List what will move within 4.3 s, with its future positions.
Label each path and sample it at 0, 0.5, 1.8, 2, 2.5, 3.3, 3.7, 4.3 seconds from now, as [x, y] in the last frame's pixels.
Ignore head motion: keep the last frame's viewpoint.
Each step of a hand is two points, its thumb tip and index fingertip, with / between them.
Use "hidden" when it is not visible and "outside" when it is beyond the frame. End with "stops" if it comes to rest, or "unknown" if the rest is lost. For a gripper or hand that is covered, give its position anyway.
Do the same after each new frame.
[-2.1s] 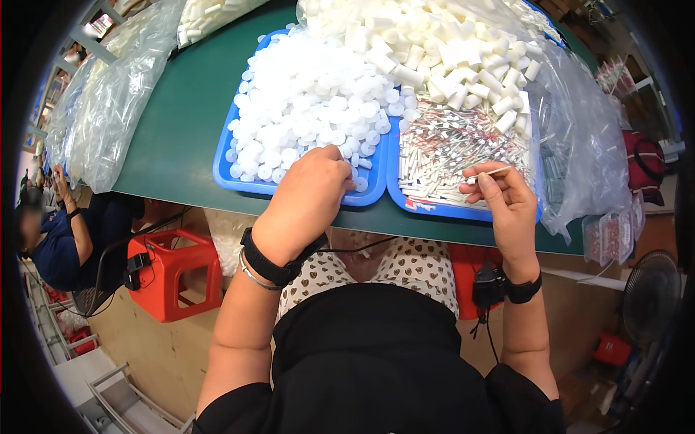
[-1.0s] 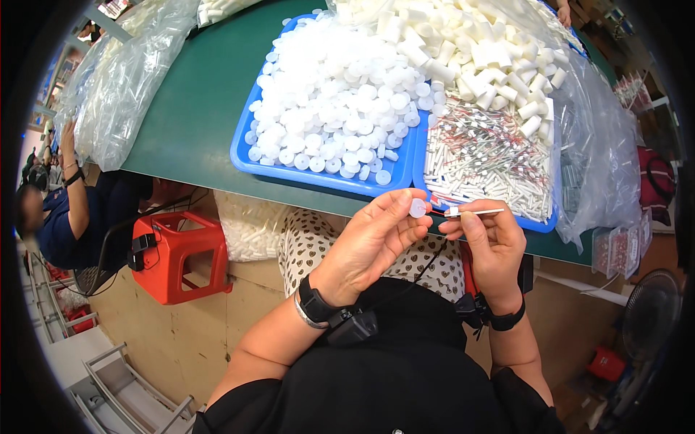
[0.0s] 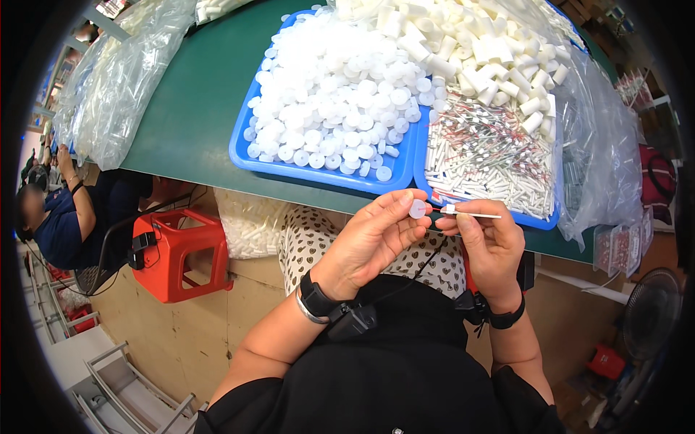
translucent white plastic disc: [418, 208] [425, 215] [418, 206] [410, 195] [408, 188] [426, 207] [422, 205] [437, 206]
thin white rod with wires: [472, 214] [456, 231] [437, 222] [435, 206] [434, 200] [433, 212] [442, 224] [454, 234]
small white sleeve: hidden hidden hidden hidden [460, 207] [446, 217] [438, 221] [451, 230]
white foam cylinder: [532, 122] [532, 122] [532, 122] [532, 122] [532, 122] [532, 122] [531, 114] [489, 204]
left hand: [404, 195]/[421, 195] [412, 202]/[429, 199] [406, 199]/[420, 190] [398, 189]/[413, 179] [395, 184]/[408, 173] [422, 207]/[437, 195] [407, 196]/[428, 191] [425, 197]/[448, 195]
right hand: [460, 217]/[460, 208] [446, 232]/[448, 223] [476, 184]/[476, 180] [475, 195]/[476, 187] [466, 213]/[471, 207] [437, 224]/[439, 218] [535, 130]/[529, 115] [476, 217]/[495, 202]

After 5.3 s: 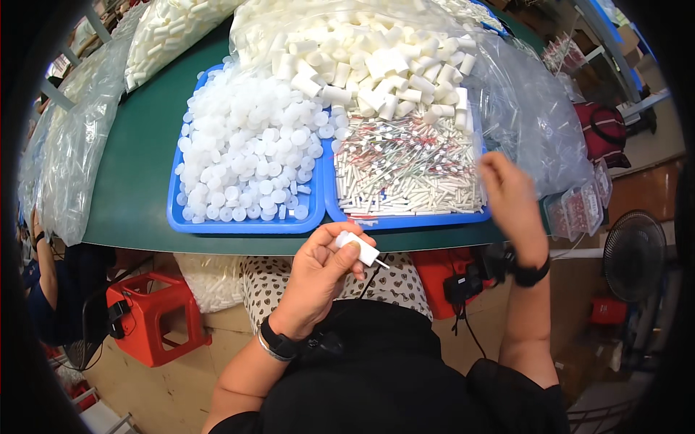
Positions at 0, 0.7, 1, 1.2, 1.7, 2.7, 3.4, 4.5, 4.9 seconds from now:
translucent white plastic disc: [342, 239] [334, 253] [328, 249] [328, 250] [349, 271] [329, 257] [330, 255] [328, 268] hidden
thin white rod with wires: [382, 264] [378, 262] [373, 256] [371, 253] hidden hidden hidden hidden hidden
white foam cylinder: [362, 251] [352, 259] [347, 253] [346, 253] [361, 272] [340, 261] [338, 262] [336, 279] [331, 282]
clear tube: hidden hidden [413, 242] [379, 254] hidden hidden hidden [357, 288] hidden
left hand: [356, 244]/[360, 228] [350, 243]/[367, 247] [344, 235]/[358, 243] [345, 237]/[357, 241] [379, 278]/[384, 240] [314, 239]/[352, 226] [312, 248]/[352, 228] [308, 252]/[347, 240] [326, 264]/[350, 264]
right hand: [479, 177]/[482, 176] [510, 173]/[515, 160] [425, 245]/[419, 223] [386, 265]/[379, 243] [373, 277]/[359, 262] [341, 268]/[339, 244] [337, 267]/[338, 253] [345, 258]/[335, 289] [331, 287]/[330, 284]

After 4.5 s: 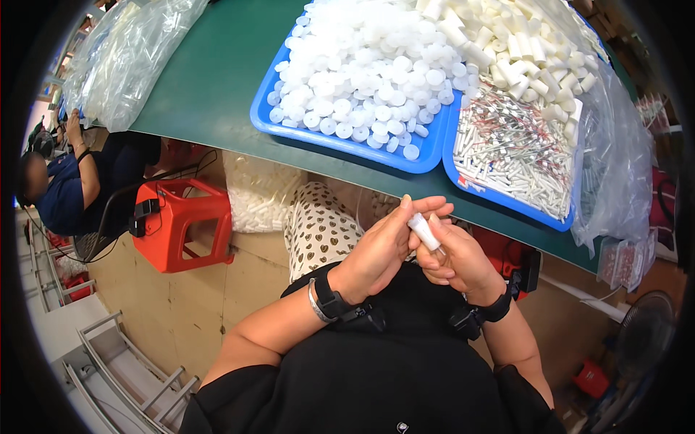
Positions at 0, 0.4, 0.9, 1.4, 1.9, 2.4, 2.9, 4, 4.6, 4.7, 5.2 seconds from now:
translucent white plastic disc: hidden hidden hidden hidden [442, 133] [469, 196] [466, 194] [461, 199] [457, 197] [452, 190] [443, 183]
thin white rod with wires: hidden hidden hidden hidden [539, 157] [526, 192] [518, 204] [470, 204] [463, 203] [473, 210] [463, 200]
left hand: [404, 196]/[442, 199] [413, 215]/[435, 224] [378, 207]/[385, 207] [408, 141]/[418, 123] [441, 144]/[436, 131] [456, 179]/[475, 182] [452, 180]/[468, 180] [452, 196]/[467, 189] [444, 187]/[462, 188] [439, 181]/[457, 183] [433, 174]/[446, 170]
right hand: [436, 215]/[414, 244] [411, 241]/[406, 238] [418, 249]/[425, 226] [513, 167]/[508, 157] [534, 163]/[535, 154] [511, 197]/[509, 183] [497, 211]/[495, 198] [479, 215]/[482, 206] [474, 211]/[474, 201] [491, 197]/[489, 185] [498, 178]/[496, 173]

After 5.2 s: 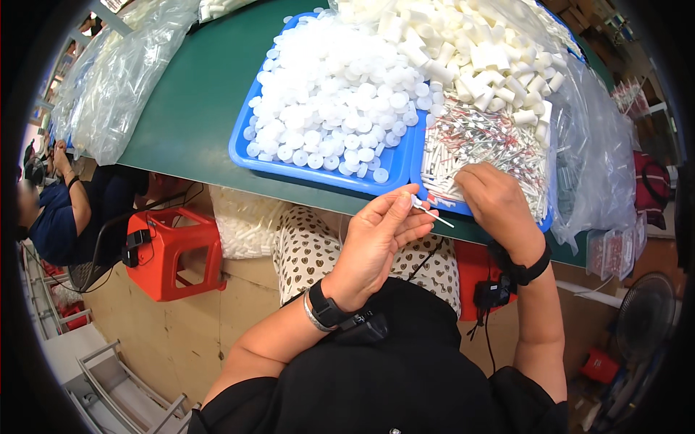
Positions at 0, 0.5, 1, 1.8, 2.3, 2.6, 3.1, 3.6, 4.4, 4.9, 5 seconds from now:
translucent white plastic disc: [414, 201] [406, 192] [402, 185] [395, 185] [404, 188] [422, 200] [411, 188] [416, 198] [437, 213] [426, 227] [427, 236]
thin white rod with wires: [434, 215] [430, 204] [430, 197] [426, 195] [431, 199] [431, 206] [435, 201] [431, 226] [447, 247] [457, 260] [459, 267]
small white sleeve: hidden hidden [457, 205] [456, 206] [453, 208] [438, 209] [432, 199] [428, 221] hidden hidden hidden
white foam cylinder: hidden hidden hidden hidden hidden hidden hidden [518, 142] [449, 225] [443, 242] [445, 252]
left hand: [402, 194]/[416, 188] [397, 187]/[410, 181] [391, 181]/[403, 174] [383, 181]/[395, 173] [396, 188]/[408, 177] [412, 200]/[425, 188] [405, 187]/[419, 179] [406, 191]/[426, 186] [434, 219]/[443, 201] [442, 230]/[445, 221] [446, 237]/[450, 227]
right hand: [469, 190]/[467, 185] [460, 187]/[455, 181] [462, 210]/[466, 204] [454, 210]/[460, 205] [450, 210]/[453, 205] [436, 219]/[435, 216] [500, 148]/[495, 141] [519, 157]/[520, 142] [457, 233]/[462, 223] [563, 181]/[565, 178] [557, 181]/[560, 176]

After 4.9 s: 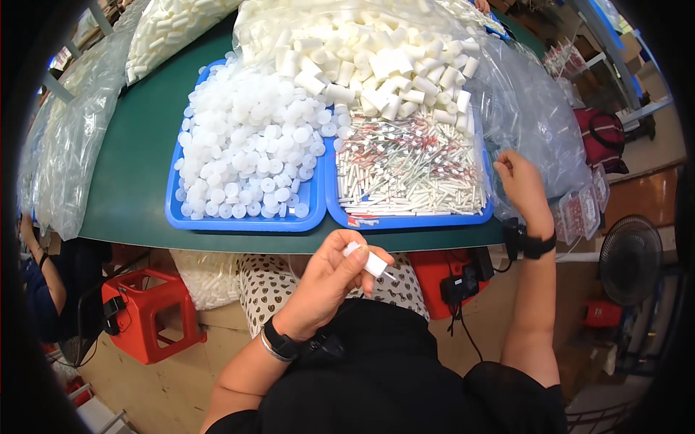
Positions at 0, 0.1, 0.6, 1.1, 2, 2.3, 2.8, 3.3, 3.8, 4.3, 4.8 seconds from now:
translucent white plastic disc: [352, 251] [355, 259] [336, 247] [327, 250] [345, 258] [341, 257] [335, 256] [330, 254] hidden hidden hidden
thin white rod with wires: [390, 276] [394, 281] [379, 255] [369, 248] hidden hidden hidden hidden hidden hidden hidden
white foam cylinder: [371, 261] [377, 271] [359, 251] [349, 248] [361, 257] [347, 267] [339, 265] [343, 261] [337, 274] hidden hidden
clear tube: hidden hidden [442, 225] [376, 248] hidden hidden hidden hidden hidden hidden hidden
left hand: [366, 251]/[370, 240] [373, 257]/[377, 245] [353, 233]/[368, 242] [347, 237]/[355, 236] [339, 243]/[373, 223] [328, 244]/[361, 238] [319, 242]/[356, 233] [314, 249]/[349, 230] [319, 259]/[353, 252] [310, 261]/[326, 262] [305, 209]/[307, 202]
right hand: [497, 164]/[500, 160] [494, 165]/[497, 159] [444, 230]/[438, 209] [381, 267]/[376, 243] [358, 265]/[358, 245] [343, 271]/[346, 250] [341, 267]/[342, 253] [337, 267]/[335, 257] [331, 283]/[331, 277] [360, 275]/[358, 261] [411, 191]/[405, 183]

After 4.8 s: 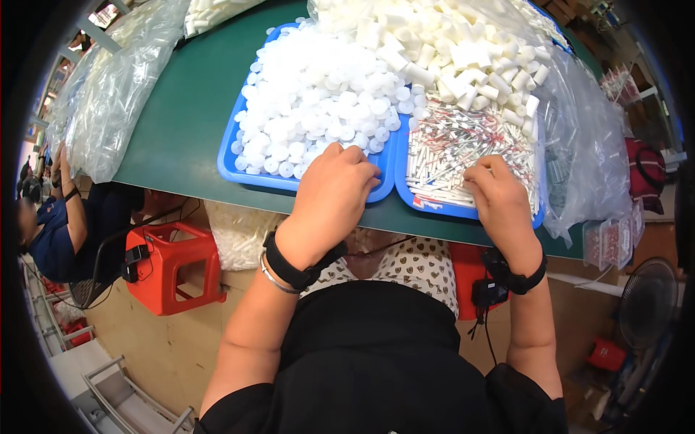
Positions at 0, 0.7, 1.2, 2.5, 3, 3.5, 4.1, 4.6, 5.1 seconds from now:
translucent white plastic disc: hidden hidden [402, 204] [404, 208] [396, 201] [399, 188] [418, 200] [400, 192] [401, 195]
thin white rod with wires: hidden [460, 206] [434, 227] [425, 225] [422, 210] [425, 196] [427, 205] [426, 203] [426, 210]
small white sleeve: hidden hidden hidden hidden hidden [450, 205] [435, 203] [422, 202] [423, 208]
left hand: [371, 181]/[373, 175] [388, 169]/[387, 164] [390, 197]/[406, 189] [389, 204]/[409, 199] [386, 200]/[403, 189] [387, 185]/[404, 175] [412, 203]/[422, 184] [388, 188]/[406, 181] [390, 191]/[411, 186]
right hand: [476, 183]/[472, 174] [461, 208]/[465, 201] [439, 234]/[444, 233] [471, 191]/[473, 190] [471, 187]/[473, 180] [453, 211]/[456, 203] [435, 215]/[430, 207] [488, 107]/[471, 90] [500, 115]/[495, 105]

